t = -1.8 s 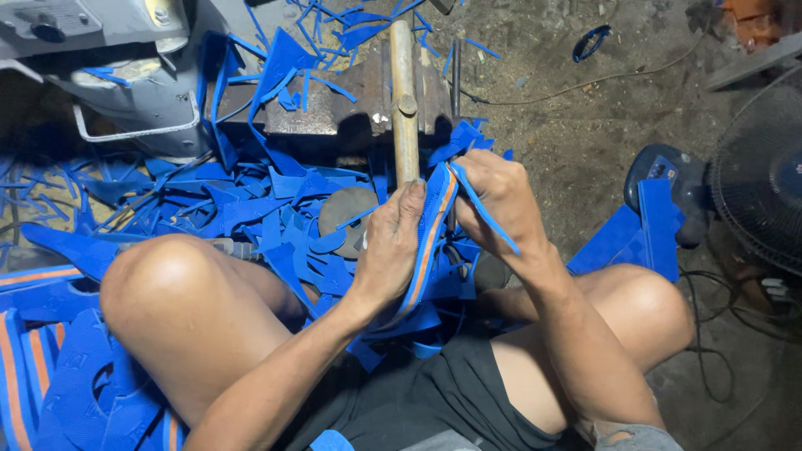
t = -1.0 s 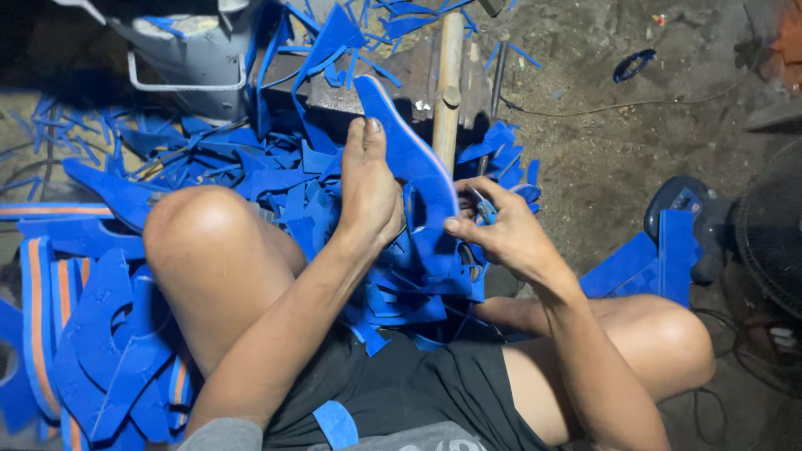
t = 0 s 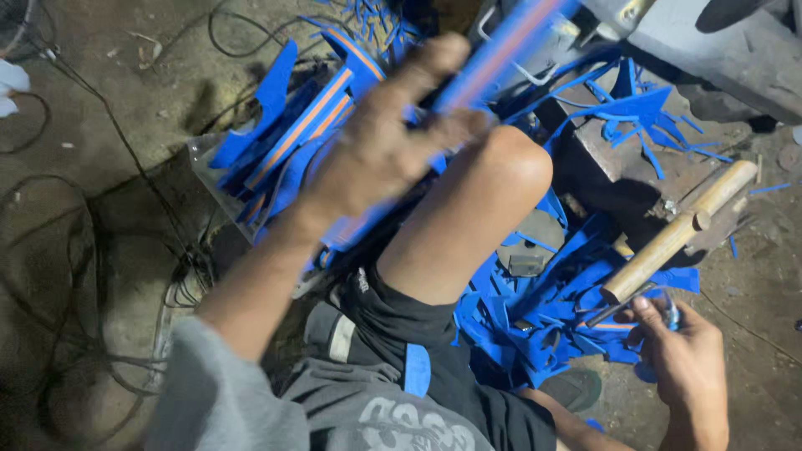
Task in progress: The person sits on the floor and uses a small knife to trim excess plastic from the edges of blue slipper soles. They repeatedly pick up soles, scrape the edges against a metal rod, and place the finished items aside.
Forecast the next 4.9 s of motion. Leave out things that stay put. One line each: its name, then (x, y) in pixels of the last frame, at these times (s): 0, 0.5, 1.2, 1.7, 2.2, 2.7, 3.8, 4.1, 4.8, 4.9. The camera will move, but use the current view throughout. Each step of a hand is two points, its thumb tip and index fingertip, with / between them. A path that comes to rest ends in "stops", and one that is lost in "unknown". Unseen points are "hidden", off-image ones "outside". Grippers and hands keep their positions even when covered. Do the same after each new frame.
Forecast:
small blue-handled knife: (670, 312) (641, 330) outside outside outside (753, 431) (661, 303) (700, 307) (700, 316) (680, 302)
curved blue sole with orange stripe: (501, 56) (302, 23) hidden hidden hidden hidden hidden hidden hidden hidden
rectangular layered blue sole blank: outside outside outside outside outside (766, 313) (657, 219) (656, 210) (673, 200) (674, 207)
left hand: (470, 131)/(456, 75) (313, 58)/(274, 11) (652, 380)/(687, 353) (636, 374)/(654, 355) (613, 365)/(611, 341) (798, 279)/(801, 294) (654, 175)/(662, 221) (652, 166)/(657, 208) (659, 165)/(681, 200) (668, 169)/(687, 201)
right hand: (638, 301)/(630, 312) (610, 321)/(609, 329) outside outside outside (723, 409)/(702, 387) (667, 311)/(688, 291) (678, 270)/(734, 282) (692, 304)/(731, 283) (686, 308)/(727, 280)

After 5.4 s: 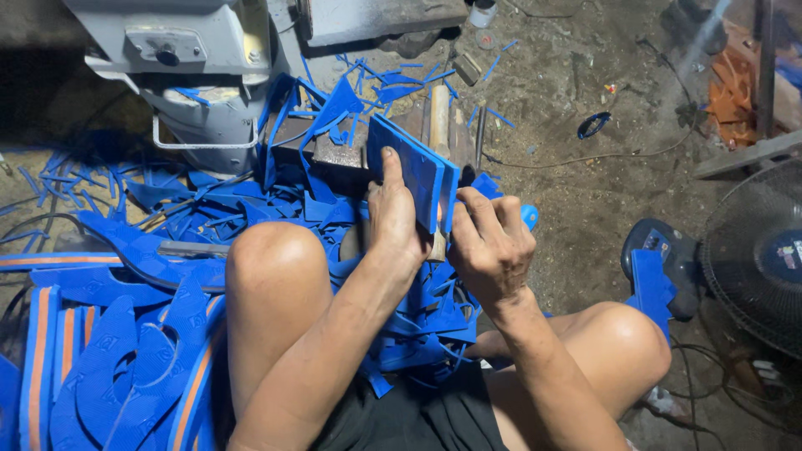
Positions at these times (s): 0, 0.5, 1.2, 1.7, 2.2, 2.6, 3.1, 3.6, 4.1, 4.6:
small blue-handled knife: (516, 219) (515, 220) (510, 222) (523, 216) (535, 211) hidden hidden hidden hidden hidden
rectangular layered blue sole blank: (414, 173) (418, 175) (415, 157) (431, 155) (452, 193) (461, 225) (444, 238) (433, 238) stops
left hand: (382, 152)/(404, 165) (391, 153)/(402, 167) (391, 151)/(413, 157) (401, 155)/(427, 159) (425, 183)/(448, 187) (435, 209)/(439, 204) (426, 214)/(441, 231) (418, 217)/(436, 234) (413, 204)/(435, 231) (419, 205)/(425, 222)
right hand: (459, 221)/(459, 206) (451, 220)/(455, 213) (458, 242)/(456, 237) (443, 245)/(450, 230) (469, 211)/(475, 211) (487, 226)/(490, 216) (469, 244)/(471, 230) (472, 220)/(464, 208) (472, 208)/(460, 193) (478, 189)/(471, 182)

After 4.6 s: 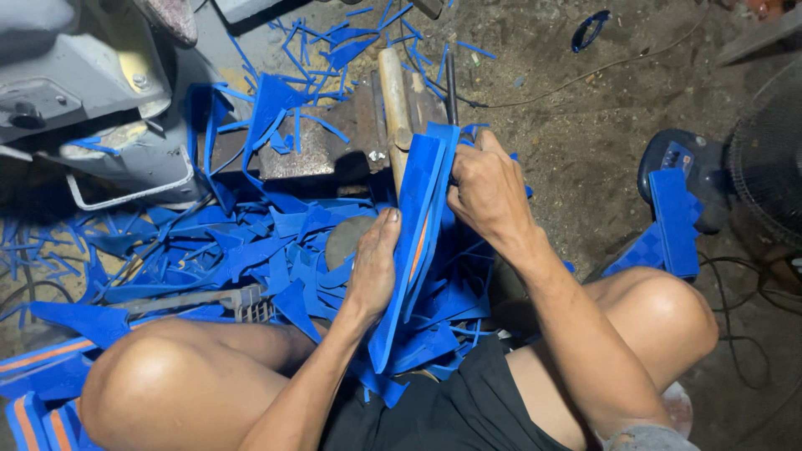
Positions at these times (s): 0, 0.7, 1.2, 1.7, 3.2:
rectangular layered blue sole blank: (416, 244) (427, 251) (426, 262) (426, 273) (376, 181)
left hand: (393, 213)/(407, 223) (404, 203)/(420, 216) (404, 217)/(412, 230) (417, 239)/(428, 243) (319, 156)/(366, 147)
right hand: (458, 177)/(448, 172) (449, 204)/(452, 200) (439, 212)/(451, 211) (444, 245)/(458, 231) (425, 258)/(430, 223)

